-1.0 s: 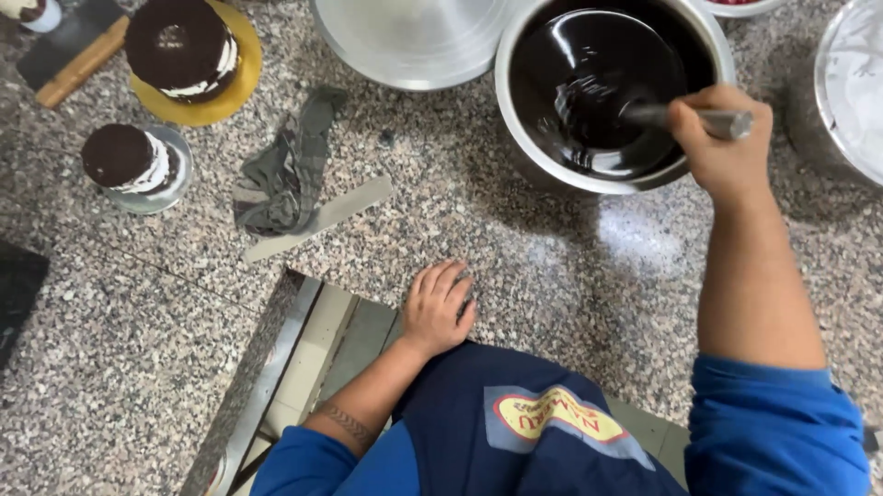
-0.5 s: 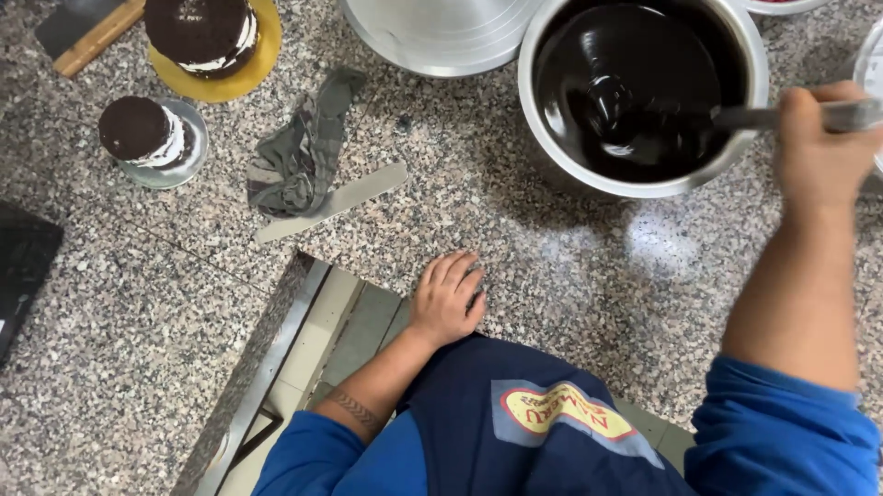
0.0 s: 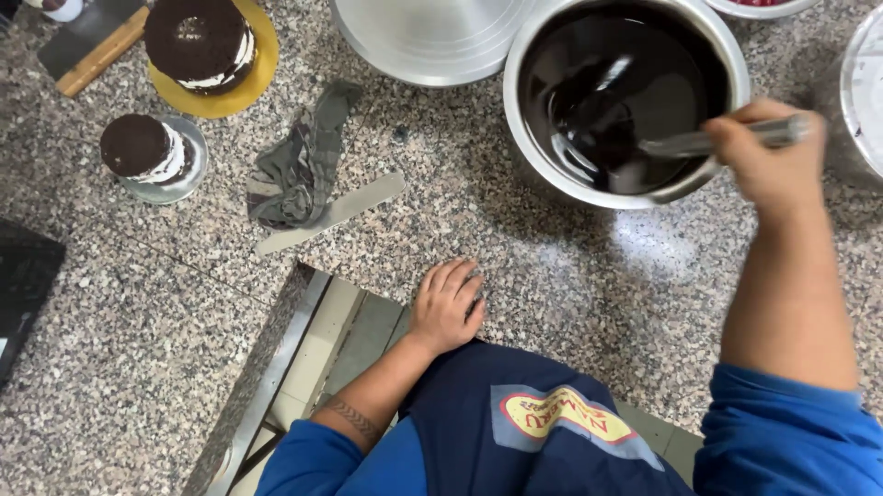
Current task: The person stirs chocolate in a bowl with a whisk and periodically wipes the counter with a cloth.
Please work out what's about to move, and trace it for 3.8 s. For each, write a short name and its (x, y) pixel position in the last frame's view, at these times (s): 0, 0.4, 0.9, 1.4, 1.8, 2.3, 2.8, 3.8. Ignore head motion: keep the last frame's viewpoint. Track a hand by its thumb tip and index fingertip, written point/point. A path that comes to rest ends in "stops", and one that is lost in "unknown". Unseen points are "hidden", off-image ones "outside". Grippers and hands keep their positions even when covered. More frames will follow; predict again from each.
metal whisk: (683, 143) (718, 141) (665, 143) (662, 115) (723, 129) (684, 133) (665, 118) (728, 103)
right hand: (727, 123)/(725, 131) (730, 128)/(727, 137) (709, 122)/(707, 128) (723, 106)/(719, 111) (742, 103)/(735, 113) (734, 106)/(728, 109) (727, 105)/(721, 106) (731, 83)/(732, 95)

